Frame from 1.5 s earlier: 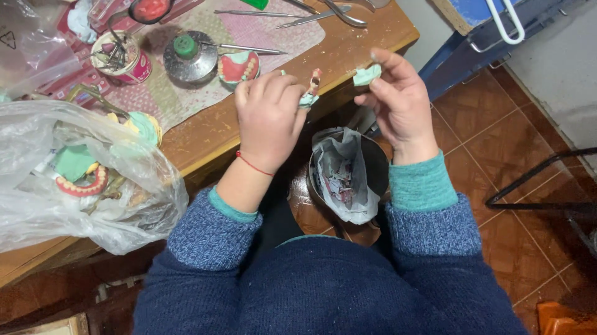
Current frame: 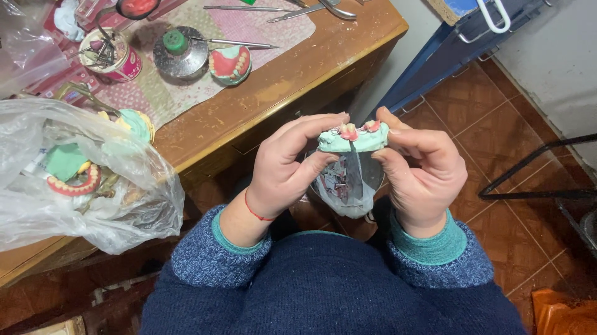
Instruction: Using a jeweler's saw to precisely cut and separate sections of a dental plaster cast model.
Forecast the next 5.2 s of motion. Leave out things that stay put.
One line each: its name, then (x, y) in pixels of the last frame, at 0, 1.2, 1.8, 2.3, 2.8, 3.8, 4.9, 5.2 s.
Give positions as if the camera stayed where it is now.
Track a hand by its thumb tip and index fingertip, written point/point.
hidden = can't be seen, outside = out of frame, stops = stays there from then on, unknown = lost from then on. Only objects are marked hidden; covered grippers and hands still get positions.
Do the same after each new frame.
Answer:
green plaster dental cast with pink partial denture: (341, 140) (344, 150) (347, 156) (339, 143) (339, 138) (357, 158) (356, 153) (349, 147)
small green plaster cast fragment: (372, 140) (375, 150) (378, 156) (391, 139) (385, 143) (388, 159) (387, 155) (381, 144)
left hand: (335, 154)/(339, 123) (338, 162)/(348, 126) (339, 166)/(354, 133) (337, 157)/(352, 124) (339, 155)/(350, 119) (349, 167)/(358, 127) (354, 168)/(364, 126) (350, 160)/(355, 132)
right hand: (377, 151)/(396, 135) (380, 161)/(405, 140) (375, 165)/(401, 137) (396, 146)/(415, 130) (390, 156)/(413, 141) (391, 166)/(416, 150) (380, 171)/(411, 143) (377, 153)/(397, 136)

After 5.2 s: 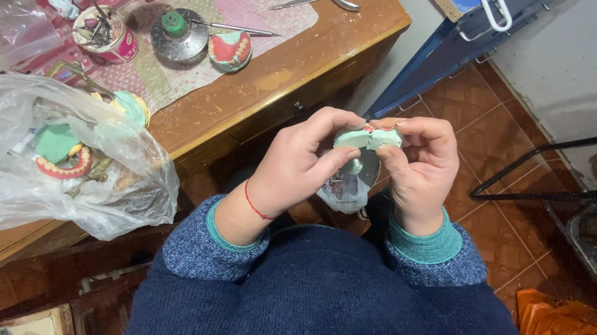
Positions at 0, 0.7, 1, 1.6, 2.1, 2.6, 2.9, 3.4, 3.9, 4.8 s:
green plaster dental cast with pink partial denture: (354, 140) (345, 140) (345, 142) (349, 146) (357, 161) (364, 169) (365, 179) stops
small green plaster cast fragment: (385, 139) (374, 139) (373, 140) (375, 149) (379, 167) (388, 173) (393, 184) stops
left hand: (355, 154)/(361, 126) (349, 156)/(354, 126) (347, 157)/(358, 127) (345, 152)/(355, 128) (352, 174)/(361, 139) (354, 173)/(365, 136) (354, 186)/(362, 147) (357, 189)/(363, 160) (358, 192)/(354, 164) (343, 189)/(356, 173)
right hand: (381, 148)/(402, 132) (371, 149)/(383, 127) (370, 148)/(383, 127) (369, 158)/(386, 137) (365, 176)/(387, 160) (366, 186)/(408, 148) (373, 194)/(413, 162) (371, 197)/(426, 157) (369, 197)/(400, 163) (370, 208)/(393, 191)

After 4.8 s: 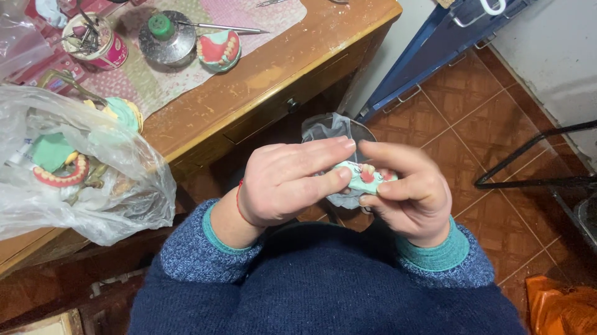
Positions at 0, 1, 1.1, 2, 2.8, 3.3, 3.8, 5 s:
green plaster dental cast with pink partial denture: (359, 177) (352, 181) (350, 179) (337, 166) (329, 156) (338, 168) (342, 170) (285, 143)
small green plaster cast fragment: (382, 182) (377, 182) (370, 180) (367, 162) (355, 158) (362, 168) (363, 165) (301, 135)
left hand: (334, 188)/(346, 171) (340, 195)/(345, 174) (345, 193)/(353, 160) (336, 171)/(340, 154) (332, 166)/(335, 128) (336, 183)/(339, 148) (336, 182)/(338, 157) (291, 150)/(282, 130)
right hand: (364, 206)/(385, 188) (361, 207)/(379, 193) (361, 205)/(375, 189) (361, 168)/(374, 151) (348, 168)/(357, 156) (357, 167)/(383, 158) (364, 176)/(382, 143) (342, 90)/(345, 59)

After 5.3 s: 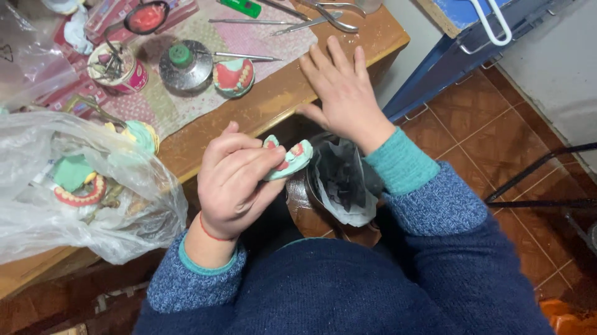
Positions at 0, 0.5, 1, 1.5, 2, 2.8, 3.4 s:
green plaster dental cast with pink partial denture: (285, 163) (289, 160) (285, 164) (290, 167) (290, 152) (317, 95) (311, 89)
small green plaster cast fragment: (302, 155) (305, 153) (301, 158) (306, 160) (304, 145) (322, 91) (316, 84)
translucent plastic bottle: (369, 5) (369, 5) (369, 5) outside outside (376, 19) (376, 19)
left hand: (286, 171)/(282, 152) (289, 166)/(286, 149) (284, 169)/(280, 151) (290, 173)/(285, 155) (290, 161)/(282, 139) (311, 105)/(317, 89) (302, 103)/(314, 80)
right hand: (300, 112)/(304, 57) (306, 79)/(331, 25) (378, 68)/(408, 87) outside (385, 8)/outside (365, 93)/(373, 87) (323, 110)/(322, 83)

